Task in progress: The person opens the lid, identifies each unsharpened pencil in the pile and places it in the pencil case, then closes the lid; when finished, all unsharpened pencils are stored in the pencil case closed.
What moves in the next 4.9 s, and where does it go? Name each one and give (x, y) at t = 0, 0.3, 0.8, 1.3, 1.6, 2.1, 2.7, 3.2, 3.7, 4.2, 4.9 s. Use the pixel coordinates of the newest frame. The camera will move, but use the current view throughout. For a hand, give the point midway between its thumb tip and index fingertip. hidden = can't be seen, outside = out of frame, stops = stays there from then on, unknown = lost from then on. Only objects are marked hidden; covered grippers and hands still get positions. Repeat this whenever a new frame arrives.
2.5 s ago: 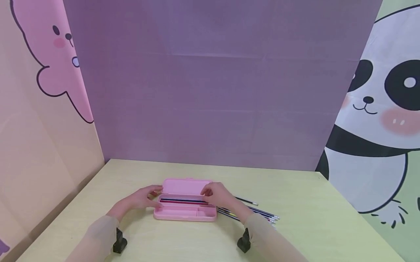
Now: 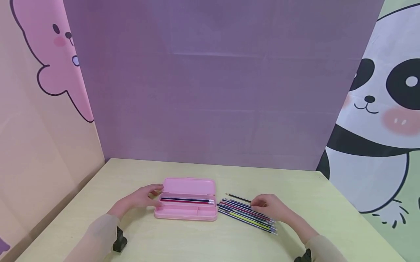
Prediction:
dark blue striped pencil: hidden hidden hidden hidden (248, 207) (249, 206) (247, 201) (243, 196) (234, 193) (226, 195) (215, 194)
right hand: (257, 205) (260, 205) (262, 207) (265, 208) (265, 208) (265, 208) (265, 201) (262, 196) (253, 194) (246, 195) (236, 193)

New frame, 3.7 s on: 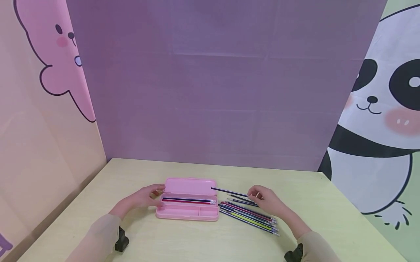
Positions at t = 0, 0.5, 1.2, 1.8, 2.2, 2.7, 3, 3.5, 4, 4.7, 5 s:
dark blue striped pencil: (236, 194) (228, 196) (217, 194) (207, 195) (200, 198) (194, 202) (192, 202) (189, 202) stops
right hand: (255, 194) (248, 195) (238, 194) (229, 196) (222, 197) (216, 199) (214, 200) stops

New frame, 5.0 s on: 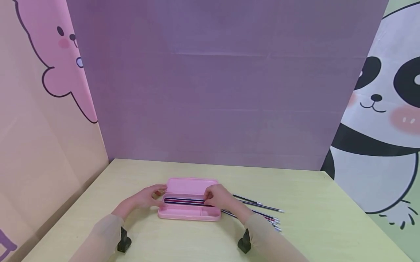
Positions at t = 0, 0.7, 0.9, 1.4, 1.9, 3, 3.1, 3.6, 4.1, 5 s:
right hand: (213, 199) (216, 195) (219, 194) (227, 193) (239, 195) (258, 212) (258, 212) (258, 208) (263, 207) (269, 211)

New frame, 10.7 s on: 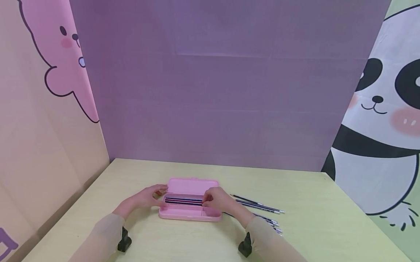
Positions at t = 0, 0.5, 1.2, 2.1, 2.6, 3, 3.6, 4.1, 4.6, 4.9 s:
right hand: (212, 202) (214, 200) (220, 195) (238, 195) (249, 199) (254, 204) (262, 211) (265, 213) stops

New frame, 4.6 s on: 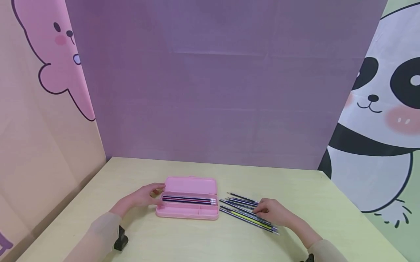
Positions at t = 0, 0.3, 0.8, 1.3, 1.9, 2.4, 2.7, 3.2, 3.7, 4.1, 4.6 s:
dark blue striped pencil: (244, 210) (244, 210) (244, 210) (244, 207) (241, 199) (233, 198) (227, 197) (218, 197) (211, 195) (206, 195) (200, 195)
right hand: (261, 212) (261, 211) (261, 211) (262, 207) (260, 199) (253, 198) (248, 197) (239, 196) (232, 194) (226, 194) (221, 193)

